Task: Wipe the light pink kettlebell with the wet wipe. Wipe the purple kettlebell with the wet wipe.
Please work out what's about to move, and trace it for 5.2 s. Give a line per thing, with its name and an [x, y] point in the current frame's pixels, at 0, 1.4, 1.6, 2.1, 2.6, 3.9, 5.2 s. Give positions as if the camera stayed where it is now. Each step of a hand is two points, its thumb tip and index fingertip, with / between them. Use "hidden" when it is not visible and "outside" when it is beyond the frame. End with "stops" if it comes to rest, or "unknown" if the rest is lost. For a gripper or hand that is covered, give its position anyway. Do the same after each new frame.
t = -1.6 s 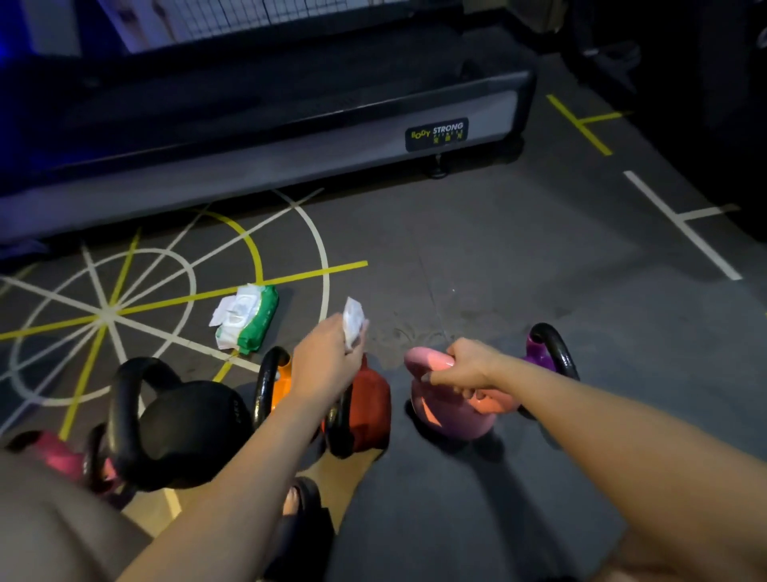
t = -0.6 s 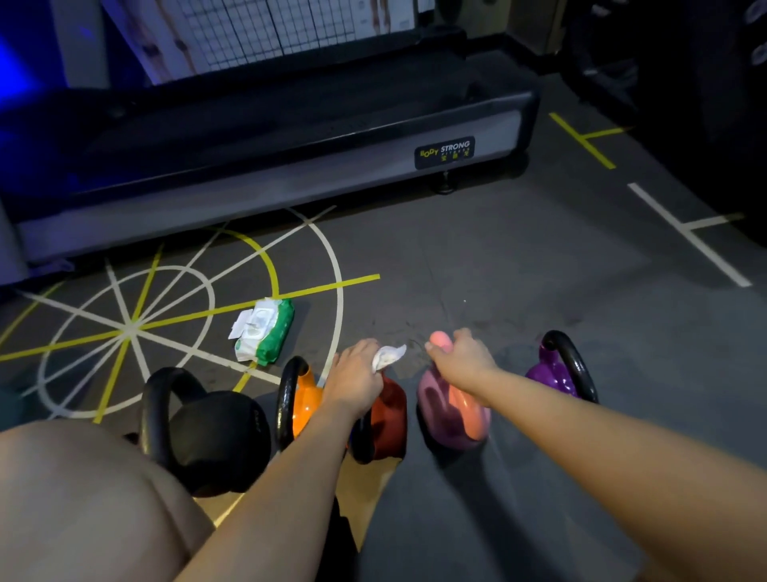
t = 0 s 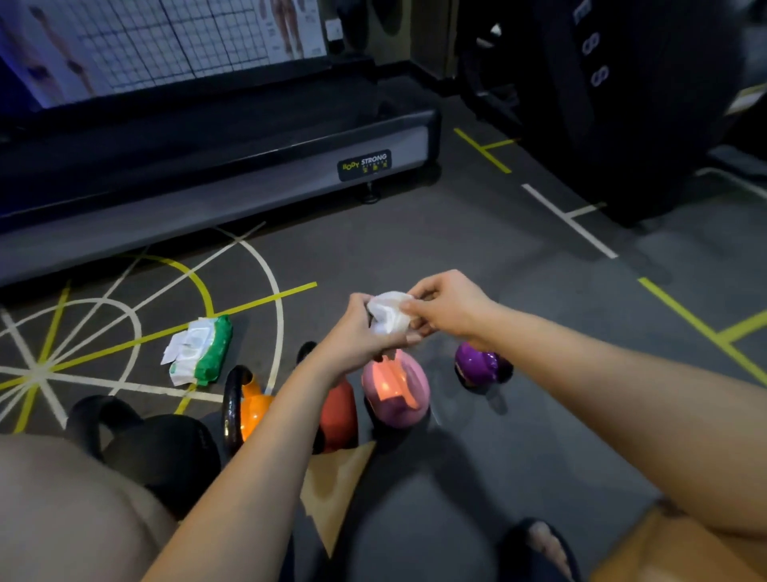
purple kettlebell with black handle: [481, 365] [496, 351] [487, 378] [449, 451] [420, 466] stops
white wet wipe: [389, 312] [533, 324] [524, 335] [499, 400] [447, 457] [441, 445] [440, 441]
left hand: [417, 339]/[388, 310] [507, 324]/[503, 343] [500, 372]/[480, 385] [442, 449]/[431, 462] [409, 479]/[396, 490] [414, 480]/[405, 478] [416, 473]/[404, 478]
right hand: [403, 308]/[406, 312] [542, 320]/[533, 315] [526, 327]/[526, 322] [494, 382]/[501, 387] [441, 468]/[433, 455] [442, 445]/[429, 433] [439, 429]/[434, 425]

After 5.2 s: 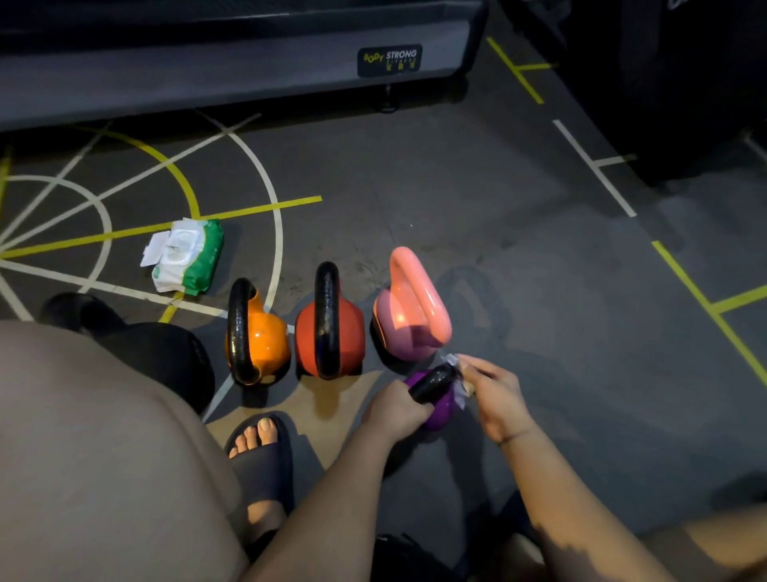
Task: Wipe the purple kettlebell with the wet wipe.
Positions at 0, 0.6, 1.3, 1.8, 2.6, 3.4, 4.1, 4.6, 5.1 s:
purple kettlebell with black handle: [433, 395] [452, 388] [440, 400] [457, 394] [437, 391] [455, 387] [436, 395] [445, 406] [457, 394]
white wet wipe: [458, 379] [455, 358] [438, 367] [458, 360] [458, 376] [442, 394] [456, 366] [429, 387] [444, 397]
left hand: [434, 408]/[418, 410] [455, 392]/[443, 388] [442, 406]/[431, 405] [464, 392]/[447, 380] [430, 416]/[420, 389] [422, 417]/[427, 391] [408, 414]/[389, 371] [421, 392]/[418, 363] [433, 402]/[431, 379]
right hand: [458, 367]/[453, 363] [472, 366]/[458, 354] [467, 390]/[440, 367] [481, 388]/[453, 364] [452, 401]/[430, 386] [421, 428]/[411, 392] [469, 388]/[458, 362] [444, 397]/[428, 363] [470, 397]/[459, 356]

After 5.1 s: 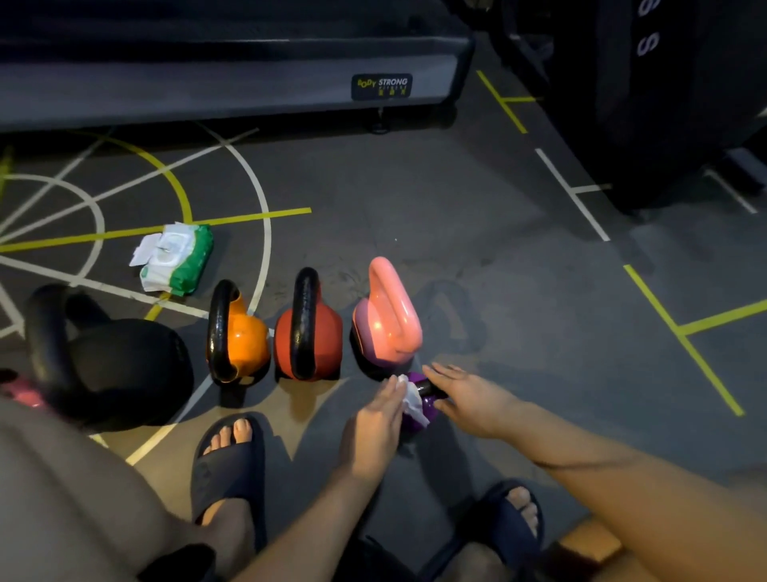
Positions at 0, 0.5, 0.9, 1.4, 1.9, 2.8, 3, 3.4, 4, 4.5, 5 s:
purple kettlebell with black handle: [425, 398] [420, 400] [431, 393] [430, 394] [450, 397] [427, 398] [431, 398] [422, 400] [435, 402] [430, 398] [420, 399]
white wet wipe: [412, 401] [395, 388] [406, 400] [402, 390] [418, 396] [397, 389] [413, 365] [391, 393] [410, 383] [403, 383] [384, 375]
left hand: [401, 404]/[402, 383] [383, 386]/[386, 369] [389, 385]/[395, 368] [395, 390]/[406, 365] [412, 400]/[422, 374] [394, 395]/[395, 370] [403, 375]/[408, 355] [388, 401]/[388, 379] [415, 401]/[430, 373] [407, 399]/[391, 372] [378, 377]/[389, 379]
right hand: [438, 401]/[430, 362] [440, 401]/[441, 384] [455, 395]/[459, 379] [457, 396]/[459, 385] [484, 404]/[485, 390] [458, 395]/[457, 380] [452, 390]/[450, 376] [444, 395]/[441, 378] [445, 400]/[452, 379] [449, 398]/[458, 396] [446, 401]/[449, 396]

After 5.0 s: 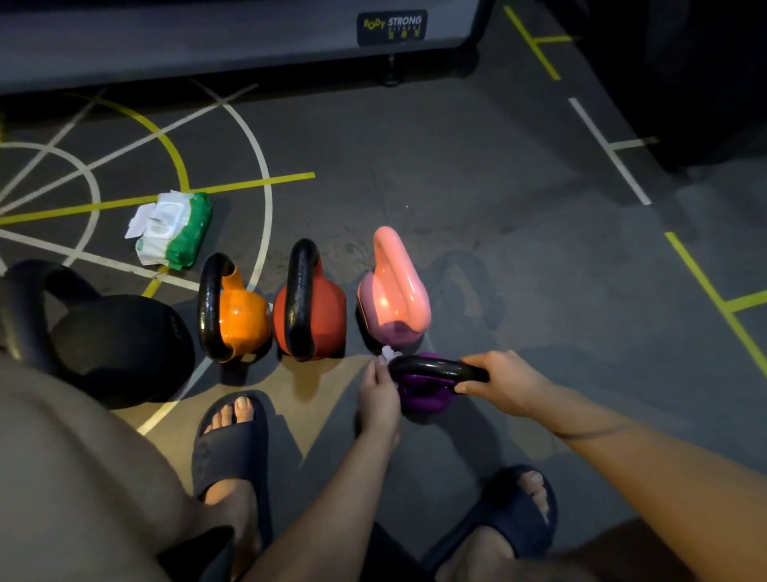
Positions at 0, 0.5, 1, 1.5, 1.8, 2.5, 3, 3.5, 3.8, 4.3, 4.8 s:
purple kettlebell with black handle: [428, 383] [432, 382] [465, 383] [447, 389] [427, 383] [434, 377] [433, 382] [435, 377] [429, 381] stops
white wet wipe: [389, 355] [387, 361] [455, 369] [498, 388] [466, 407] [466, 403] [466, 401] [462, 398] stops
left hand: [383, 358]/[395, 359] [380, 365]/[393, 362] [459, 381]/[446, 316] [435, 378]/[434, 356] [457, 410]/[460, 401] [443, 415]/[454, 397] [468, 403]/[474, 397] [446, 410]/[450, 417] [463, 400]/[467, 406] [452, 409]/[462, 398] [466, 389]/[473, 386]
right hand: [456, 386]/[460, 380] [458, 388]/[460, 377] [464, 386]/[459, 356] [520, 382]/[534, 387] [470, 411]/[481, 406] [481, 388]/[478, 370] [479, 387]/[474, 379] [479, 387]/[475, 380] [478, 391]/[470, 379] [480, 389]/[470, 384] [477, 390]/[467, 377]

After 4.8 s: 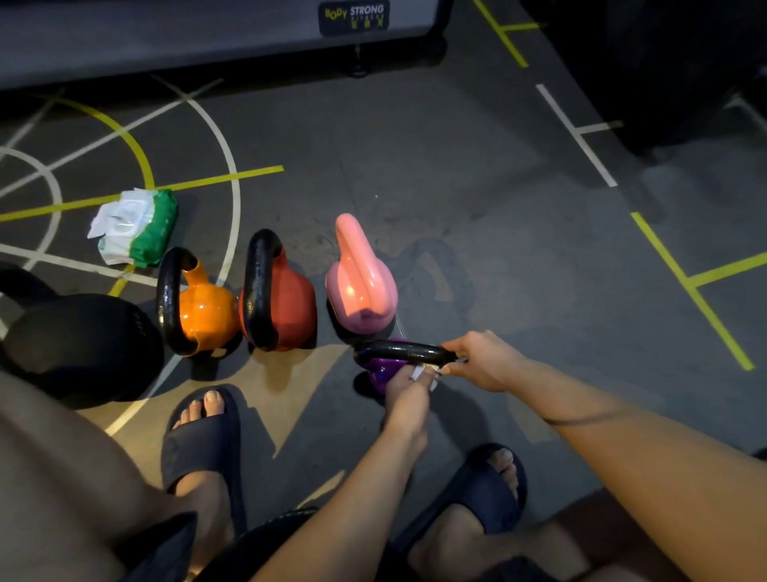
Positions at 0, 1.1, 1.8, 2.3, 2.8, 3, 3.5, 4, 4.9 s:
purple kettlebell with black handle: [394, 364] [406, 358] [398, 367] [401, 357] [399, 358] [399, 358] [404, 361] [410, 362] [411, 364]
white wet wipe: [425, 377] [391, 361] [432, 377] [405, 370] [376, 370] [393, 364] [372, 368] [371, 342] [375, 365]
left hand: [431, 370]/[437, 367] [403, 367]/[399, 346] [437, 385]/[433, 364] [406, 372]/[405, 359] [364, 369]/[366, 364] [339, 351]/[349, 339] [341, 348]/[375, 338] [341, 359]/[378, 338] [340, 364]/[376, 337]
right hand: [441, 370]/[432, 359] [442, 368]/[438, 363] [449, 365]/[445, 364] [424, 378]/[449, 398] [379, 366]/[377, 357] [396, 363]/[401, 345] [368, 363]/[370, 348] [363, 383]/[365, 364] [378, 364]/[375, 355]

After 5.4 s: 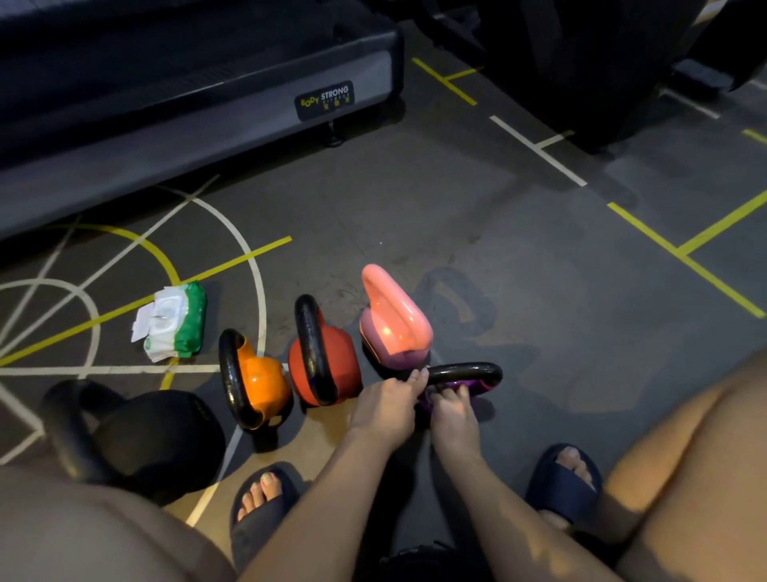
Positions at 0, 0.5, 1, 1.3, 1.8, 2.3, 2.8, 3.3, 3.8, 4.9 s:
purple kettlebell with black handle: [459, 382] [454, 381] [456, 382] [455, 382] [451, 391] [454, 394] [463, 392] [463, 392] [462, 381] [422, 392]
white wet wipe: [434, 390] [449, 389] [424, 395] [444, 393] [478, 389] [477, 341] [491, 326] [511, 332] [512, 370] [438, 375]
left hand: [408, 401]/[424, 366] [403, 402]/[427, 366] [403, 403]/[424, 362] [405, 405]/[424, 364] [405, 404]/[428, 363] [427, 365]/[432, 355] [496, 312]/[489, 315] [462, 325]/[467, 331] [472, 384]/[450, 378] [421, 396]/[405, 391]
right hand: [431, 407]/[431, 404] [446, 392]/[444, 382] [426, 401]/[417, 406] [430, 401]/[420, 404] [473, 387]/[472, 382] [479, 343]/[477, 340] [498, 331]/[498, 329] [534, 345]/[532, 353] [531, 385]/[518, 390] [441, 397]/[422, 374]

